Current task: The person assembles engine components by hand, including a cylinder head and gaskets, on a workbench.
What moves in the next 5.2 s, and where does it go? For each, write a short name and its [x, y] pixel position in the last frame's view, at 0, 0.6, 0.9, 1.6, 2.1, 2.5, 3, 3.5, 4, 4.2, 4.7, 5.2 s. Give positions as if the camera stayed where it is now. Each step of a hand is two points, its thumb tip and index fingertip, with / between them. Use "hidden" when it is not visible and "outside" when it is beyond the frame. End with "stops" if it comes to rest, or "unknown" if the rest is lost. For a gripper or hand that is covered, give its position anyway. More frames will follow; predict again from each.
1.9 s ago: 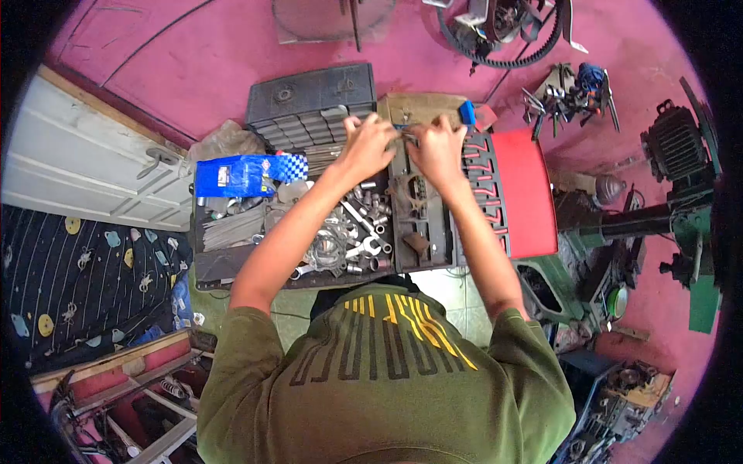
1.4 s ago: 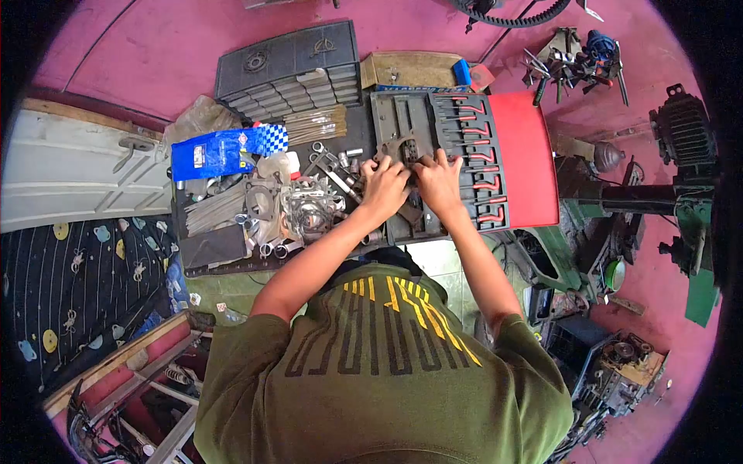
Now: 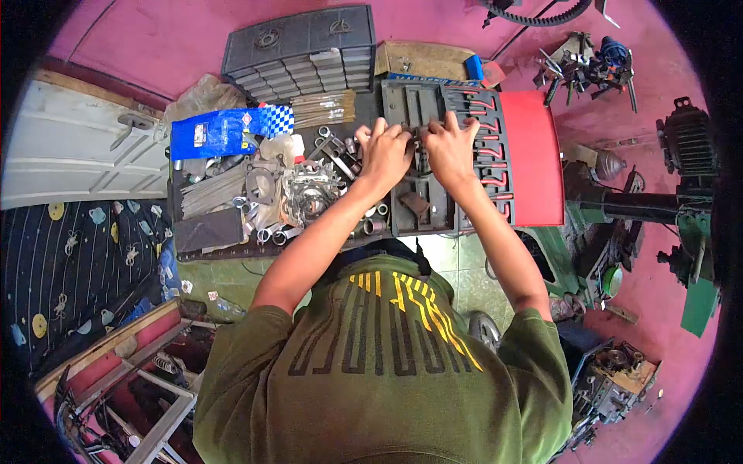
dark grey cylinder base gasket: [417, 148] outside hidden hidden hidden hidden hidden hidden hidden hidden hidden hidden
left hand: [410, 149]/[407, 138] outside unknown
right hand: [431, 145]/[430, 143] outside unknown

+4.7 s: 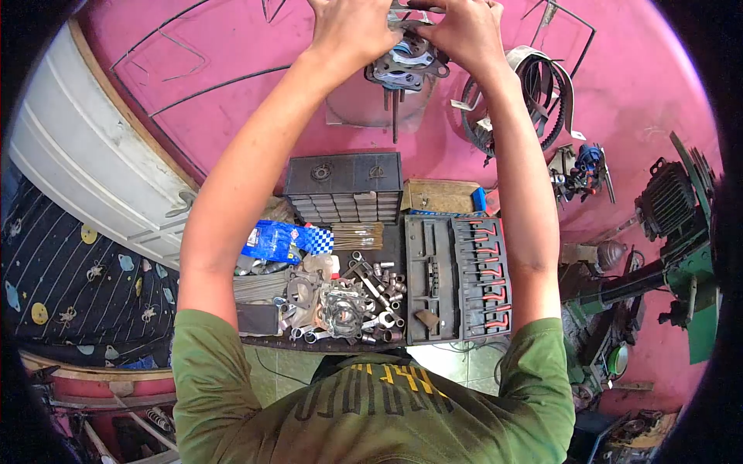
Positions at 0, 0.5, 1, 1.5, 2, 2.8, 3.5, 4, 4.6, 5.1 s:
white and blue metal gasket: [406, 21] [395, 40] [402, 34] [405, 22] [406, 36] [400, 47] [403, 57] [403, 68] hidden hidden
dark grey cylinder base gasket: [410, 16] [425, 46] [422, 72] [420, 77] [412, 85] [405, 51] [407, 45] [406, 56] hidden hidden
left hand: [385, 24]/outside [376, 17]/[372, 12] [382, 24]/[377, 16] [387, 26]/[379, 9] [389, 37]/[385, 24] [394, 32]/[399, 12] [393, 30]/[399, 19] [392, 43]/[397, 35] [329, 183]/[331, 173] [290, 305]/[294, 274]
right hand: [416, 22]/[416, 2] [436, 38]/[441, 7] [436, 58]/[437, 32] [440, 62]/[439, 34] [428, 69]/[424, 38] [419, 26]/[416, 7] [420, 29]/[420, 24] [421, 42]/[415, 39] [354, 178]/[350, 166] [303, 305]/[303, 280]

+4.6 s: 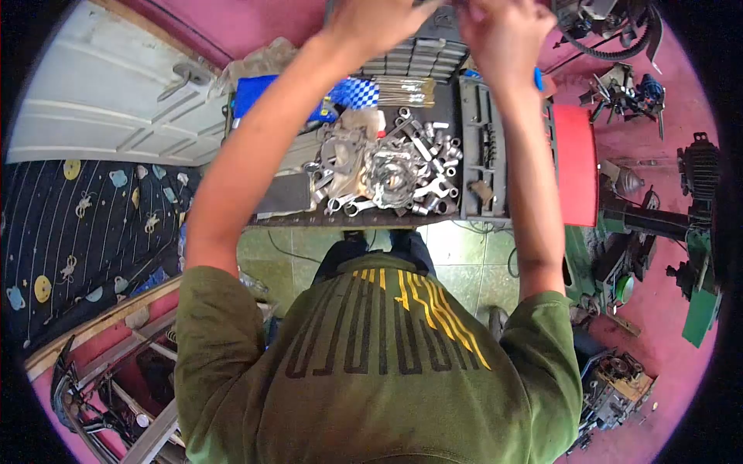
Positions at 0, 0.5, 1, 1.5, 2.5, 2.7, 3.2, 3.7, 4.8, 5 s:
pale silver gasket with slot: [342, 154] [330, 157] [340, 155] [341, 156] [455, 39] outside hidden hidden hidden hidden
left hand: [428, 7]/outside [327, 172]/[333, 133] [326, 168]/[340, 136] [329, 171]/[338, 141] [426, 70]/[445, 35] [467, 21]/outside unknown
right hand: [459, 9]/outside [342, 171]/[343, 140] [348, 174]/[350, 145] [352, 179]/[352, 143] [471, 85]/[472, 35] [517, 45]/outside unknown

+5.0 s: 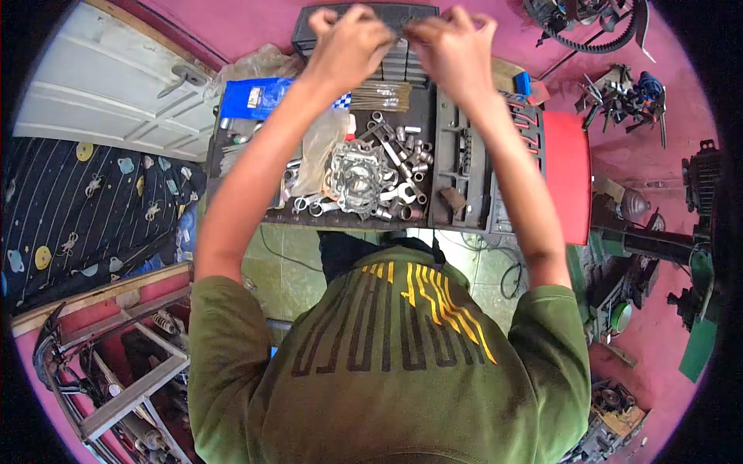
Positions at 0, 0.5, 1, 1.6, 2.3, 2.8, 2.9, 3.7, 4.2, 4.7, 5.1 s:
shiny silver cylinder head gasket: [358, 176] [357, 185] [359, 187] [391, 127] hidden hidden outside outside stops
left hand: [382, 53]/[389, 40] [349, 198]/[358, 173] [346, 215]/[359, 178] [367, 163]/[379, 118] unknown
right hand: [414, 45]/[411, 31] [366, 206]/[367, 173] [375, 219]/[370, 178] [404, 162]/[405, 115] unknown

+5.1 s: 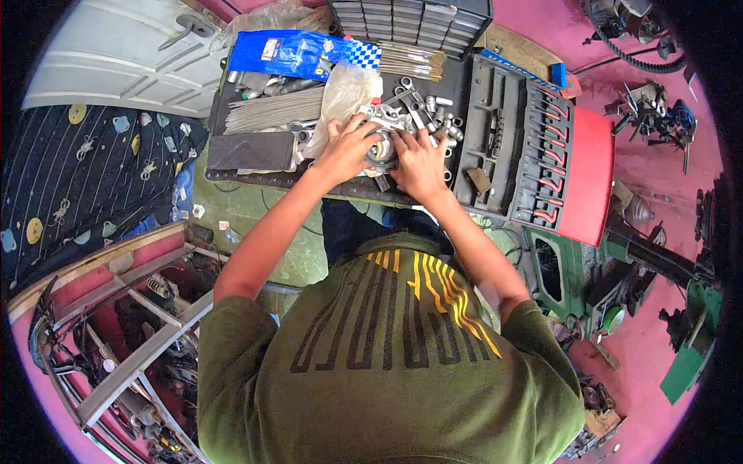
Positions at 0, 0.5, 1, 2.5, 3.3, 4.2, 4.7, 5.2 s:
grey metal gasket with round bore: [382, 146] [397, 132] [470, 33] hidden hidden hidden hidden hidden
left hand: [367, 166]/[379, 142] [382, 156]/[392, 128] [434, 68]/[463, 21] unknown
right hand: [398, 170]/[395, 134] [412, 159]/[413, 115] [482, 78]/[484, 23] unknown

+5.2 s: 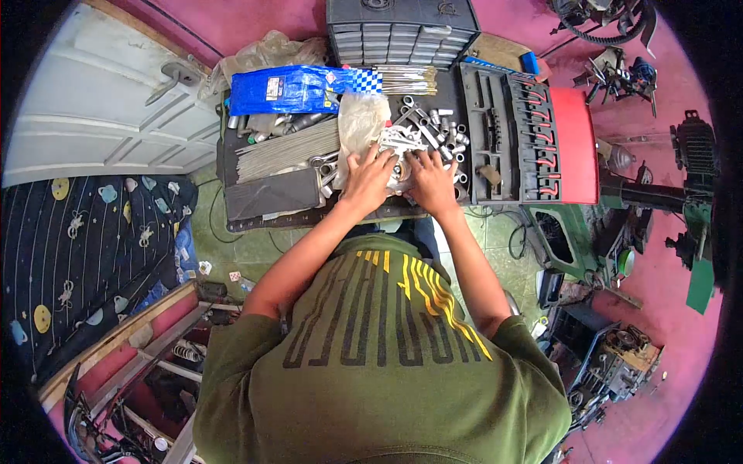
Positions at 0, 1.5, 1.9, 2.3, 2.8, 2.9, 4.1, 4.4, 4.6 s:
light silver gasket with slot: [399, 165] outside hidden hidden hidden hidden hidden hidden hidden
left hand: [391, 192]/[394, 159] outside unknown
right hand: [409, 194]/[408, 155] outside unknown

